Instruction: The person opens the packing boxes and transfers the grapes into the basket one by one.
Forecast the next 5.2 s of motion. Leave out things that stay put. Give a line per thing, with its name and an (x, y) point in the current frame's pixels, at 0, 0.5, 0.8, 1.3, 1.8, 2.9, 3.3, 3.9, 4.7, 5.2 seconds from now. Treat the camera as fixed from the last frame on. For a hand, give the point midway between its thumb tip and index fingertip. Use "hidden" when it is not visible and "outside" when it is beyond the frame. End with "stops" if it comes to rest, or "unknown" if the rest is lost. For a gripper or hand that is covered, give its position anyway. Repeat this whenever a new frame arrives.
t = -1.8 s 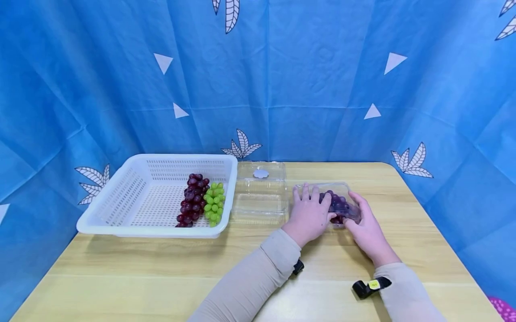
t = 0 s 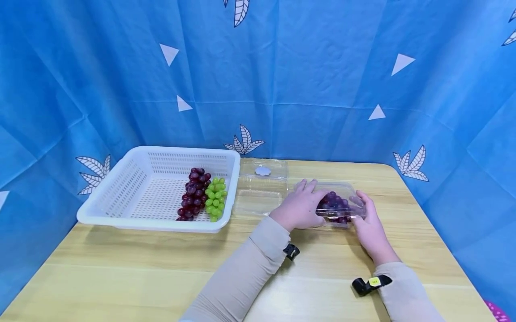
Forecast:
bunch of dark red grapes: (330, 207) (330, 207) (330, 207) (330, 207) (330, 207) (332, 213) (330, 215) (329, 217) (331, 214) (334, 193)
left hand: (325, 206) (321, 204) (324, 200) (319, 176) (318, 169) (335, 205) (327, 211) (326, 213) (324, 210) (329, 190)
right hand: (356, 204) (356, 202) (357, 202) (355, 201) (353, 204) (350, 206) (347, 208) (344, 210) (346, 204) (347, 201)

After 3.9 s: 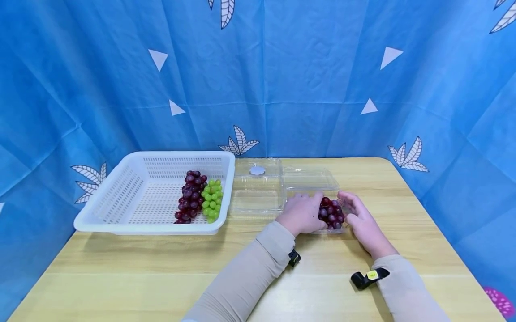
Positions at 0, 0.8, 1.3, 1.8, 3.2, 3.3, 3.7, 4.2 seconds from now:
bunch of dark red grapes: (325, 213) (326, 210) (327, 190) (330, 181) (219, 135) (207, 132) (182, 141) (175, 152)
left hand: (323, 210) (320, 207) (324, 187) (327, 174) (210, 126) (197, 126) (170, 137) (170, 144)

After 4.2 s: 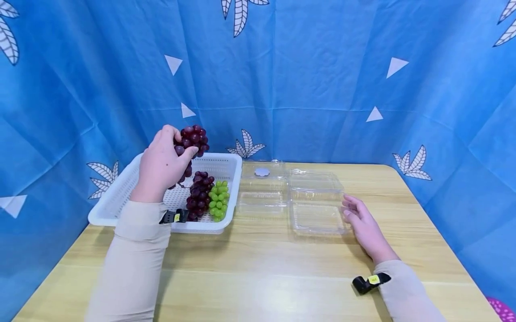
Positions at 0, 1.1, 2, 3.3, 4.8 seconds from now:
bunch of dark red grapes: (189, 150) (180, 179) (172, 189) stops
left hand: (183, 143) (183, 166) (174, 173) (174, 185) (174, 188)

